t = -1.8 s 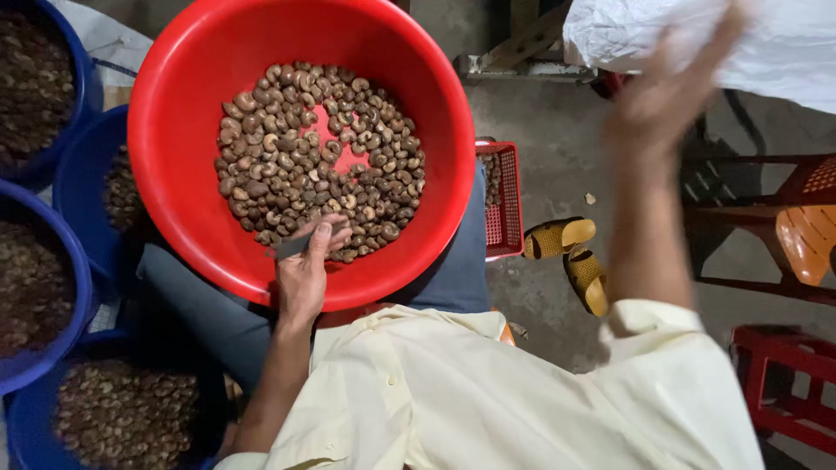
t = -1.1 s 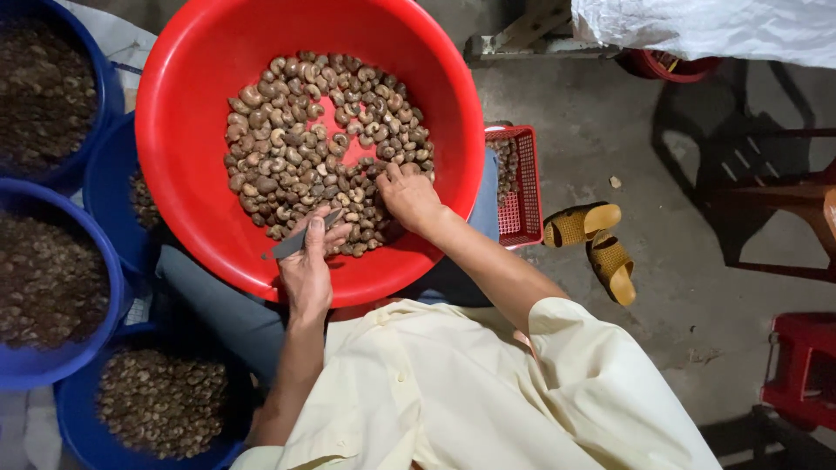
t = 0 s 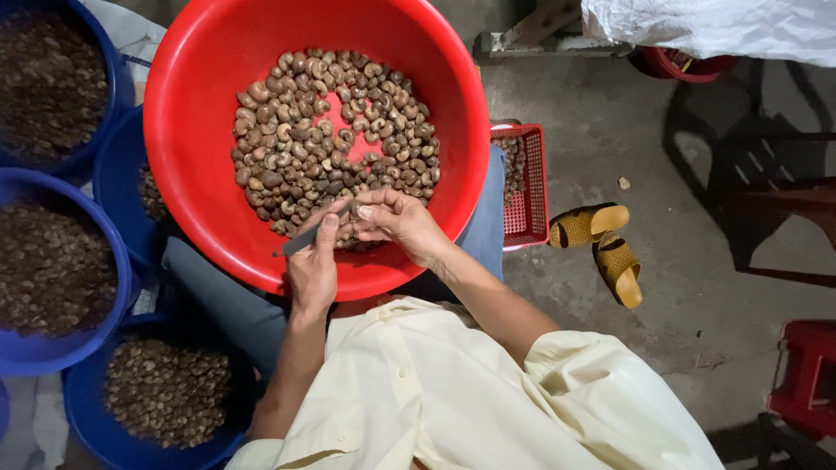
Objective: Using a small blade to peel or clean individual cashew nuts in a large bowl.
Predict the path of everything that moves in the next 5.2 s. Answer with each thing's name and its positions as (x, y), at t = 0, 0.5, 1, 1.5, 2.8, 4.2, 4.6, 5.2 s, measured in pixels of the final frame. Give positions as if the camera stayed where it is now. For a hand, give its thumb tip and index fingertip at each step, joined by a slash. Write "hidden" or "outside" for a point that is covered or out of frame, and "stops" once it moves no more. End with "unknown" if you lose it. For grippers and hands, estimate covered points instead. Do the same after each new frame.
right hand: (360, 213)/(355, 200) (354, 230)/(355, 204) (363, 228)/(367, 204) (362, 224)/(357, 207) (531, 187)/(530, 188) (364, 216)/(359, 200) (365, 215)/(358, 194) (358, 222)/(358, 205)

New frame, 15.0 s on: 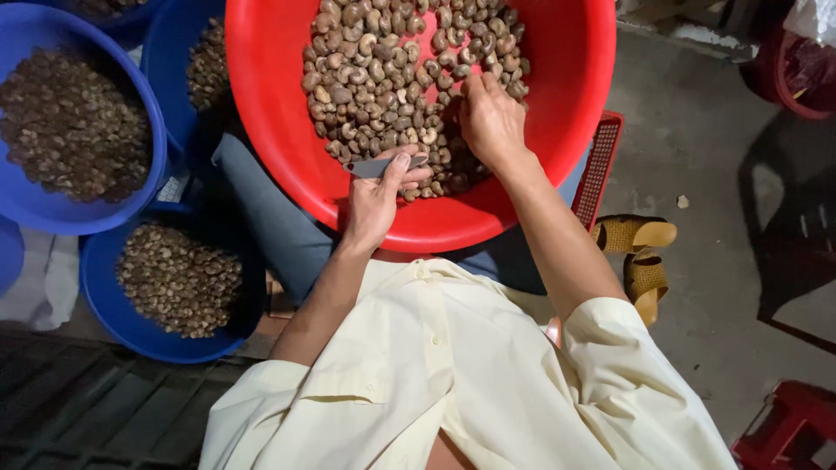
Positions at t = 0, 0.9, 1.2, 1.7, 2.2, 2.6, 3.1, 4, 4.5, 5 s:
right hand: (463, 100)/(470, 82) (429, 169)/(429, 143) (427, 174)/(428, 148) (423, 179)/(434, 153) (420, 180)/(433, 152) (412, 185)/(428, 154) (418, 181)/(435, 158) (613, 118)/(619, 106) (514, 84)/(513, 76) (456, 141)/(465, 121)

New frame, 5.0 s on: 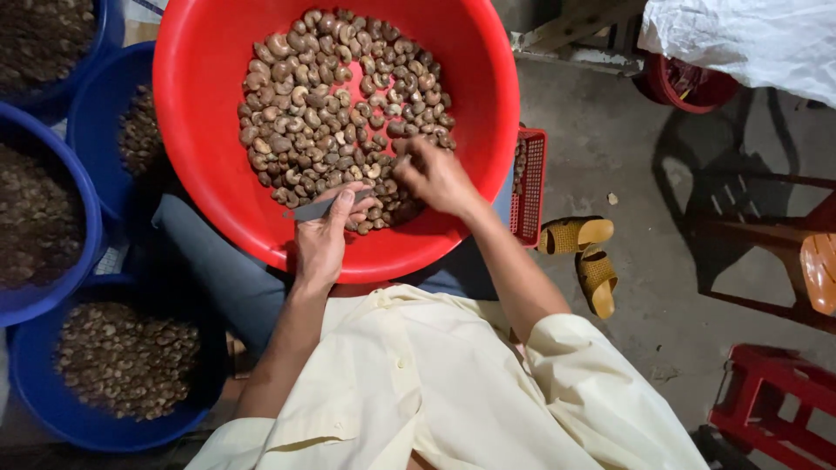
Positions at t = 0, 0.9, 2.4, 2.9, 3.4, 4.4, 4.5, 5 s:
cashew nut: hidden (375, 195) (371, 199) (374, 196) (370, 191) (460, 160) (519, 149) hidden
left hand: (349, 192)/(361, 183) (359, 200)/(367, 193) (360, 200)/(368, 194) (366, 201)/(375, 191) (352, 199)/(360, 187) stops
right hand: (394, 169)/(399, 150) (370, 213)/(371, 184) (367, 217)/(373, 188) (382, 201)/(364, 189) (379, 199)/(364, 181) (456, 166)/(454, 150) (520, 150)/(521, 139) (560, 165)/(564, 157)

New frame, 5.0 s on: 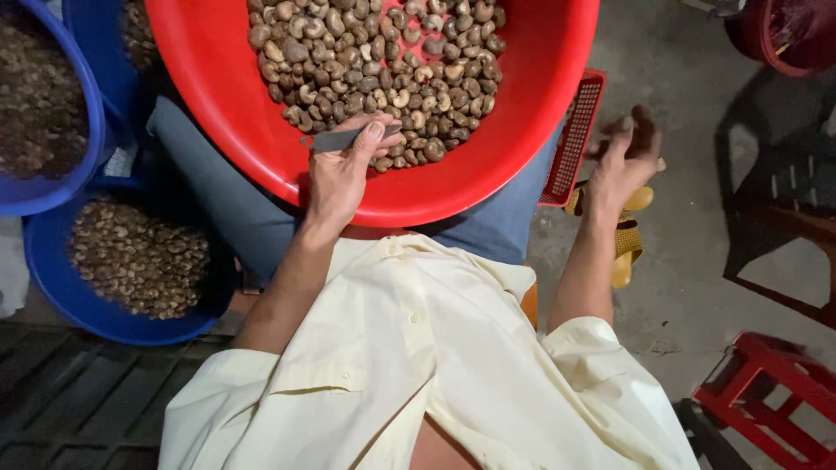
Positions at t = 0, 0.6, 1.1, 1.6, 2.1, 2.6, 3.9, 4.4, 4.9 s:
small metal blade: (350, 137) (347, 139) (341, 138) (342, 144) (334, 144) (341, 148) (343, 148) (341, 141) (340, 139)
cashew nut: hidden hidden (425, 90) (390, 132) (395, 129) (394, 134) (406, 129) (611, 119) hidden
left hand: (379, 126)/(392, 119) (375, 126)/(389, 120) (369, 121)/(382, 112) (379, 130)/(392, 120) (361, 126)/(377, 114) (377, 134)/(389, 126) (374, 134)/(389, 122) (369, 127)/(385, 117) (367, 125)/(381, 114)
right hand: (628, 120)/(635, 111) (455, 70)/(448, 61) (426, 102)/(432, 81) (402, 132)/(400, 126) (398, 139)/(399, 127) (396, 143)/(400, 128) (402, 141)/(404, 125) (594, 114)/(608, 125) (587, 104)/(593, 91)

